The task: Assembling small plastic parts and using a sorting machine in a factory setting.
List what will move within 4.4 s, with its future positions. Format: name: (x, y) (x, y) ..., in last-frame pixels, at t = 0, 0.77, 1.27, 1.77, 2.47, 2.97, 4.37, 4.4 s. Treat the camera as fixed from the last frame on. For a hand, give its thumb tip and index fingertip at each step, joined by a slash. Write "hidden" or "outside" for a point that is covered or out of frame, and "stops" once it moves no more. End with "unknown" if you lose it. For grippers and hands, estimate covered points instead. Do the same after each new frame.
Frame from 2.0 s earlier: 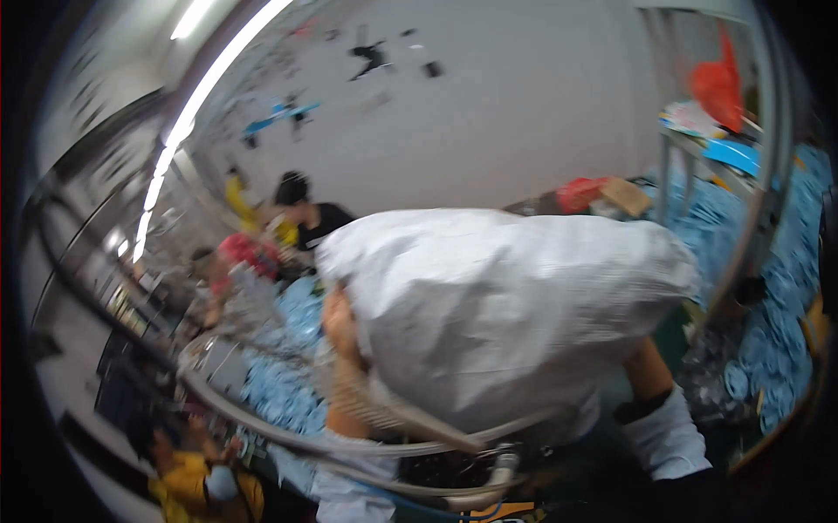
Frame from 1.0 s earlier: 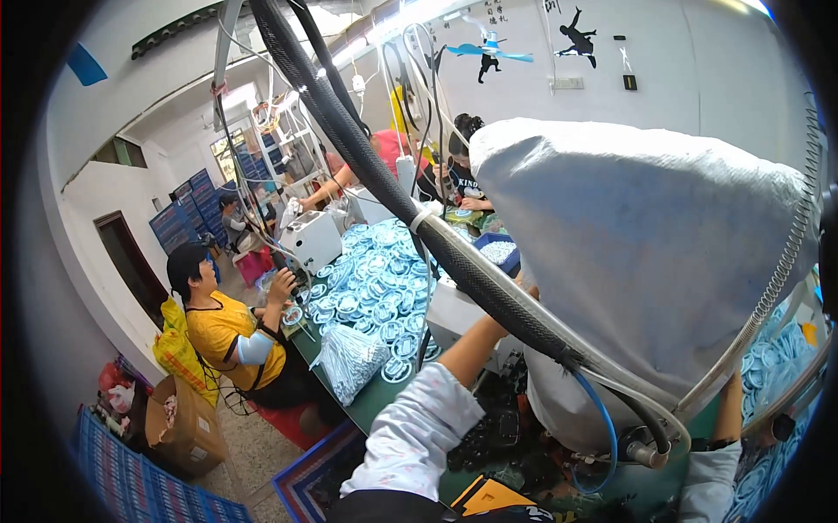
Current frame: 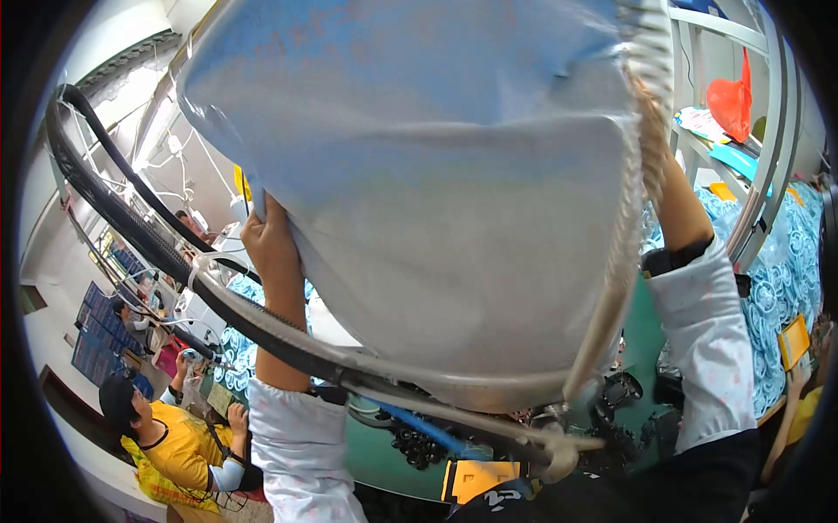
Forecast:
large white woven sack with blue rim: (439, 196) (467, 199) (473, 194) (475, 173) (506, 200) (499, 211) (506, 237) (507, 235)
left hand: (274, 196)/(290, 202) (369, 258)/(367, 255) (358, 281)/(363, 276) (306, 234)/(311, 227) (437, 256)/(422, 239) (471, 322)/(444, 290) (492, 305)/(466, 287) (494, 305)/(467, 286)
right hand: (626, 67)/(607, 71) (600, 173)/(588, 176) (585, 195)/(575, 205) (591, 122)/(582, 134) (579, 179)/(577, 174) (545, 213)/(549, 203) (539, 310)/(552, 284) (542, 312)/(550, 287)

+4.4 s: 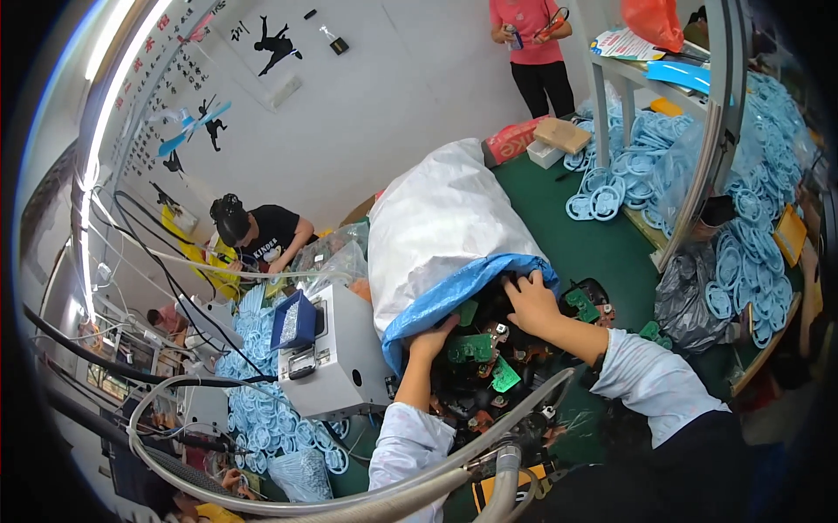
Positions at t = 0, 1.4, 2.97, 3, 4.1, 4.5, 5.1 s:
large white woven sack with blue rim: (449, 242) (458, 222) (449, 246) stops
black game controller shell: hidden (491, 326) (485, 352) (485, 352) (507, 402) (507, 402) hidden
left hand: (459, 321)/(427, 309) (427, 288)/(421, 259) (461, 420)/(459, 414) (461, 419)/(459, 412) (439, 422)/(432, 406) (433, 469)/(424, 456) (433, 497)/(426, 487)
right hand: (511, 313)/(512, 284) (523, 338)/(520, 322) (484, 353)/(494, 339) (483, 356)/(492, 340) (521, 329)/(517, 318) (563, 323)/(568, 309) (627, 400)/(635, 345)

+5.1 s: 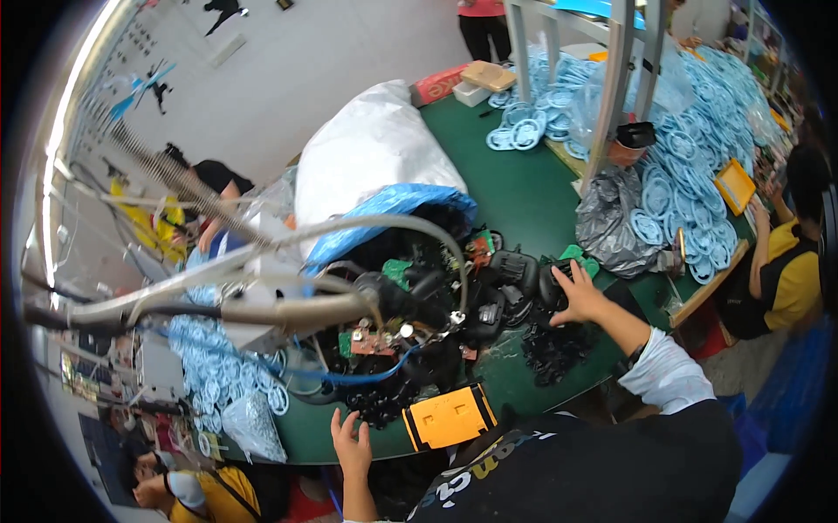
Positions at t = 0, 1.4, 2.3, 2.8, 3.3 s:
left hand: (365, 425)/(357, 413) (404, 467)/(399, 461) (443, 502)/(447, 502) (457, 513)/(463, 516) (404, 462)/(405, 461)
right hand: (555, 321)/(559, 266) (532, 215)/(525, 206) (584, 157)/(576, 154) (514, 203)/(513, 189) (529, 267)/(529, 261)

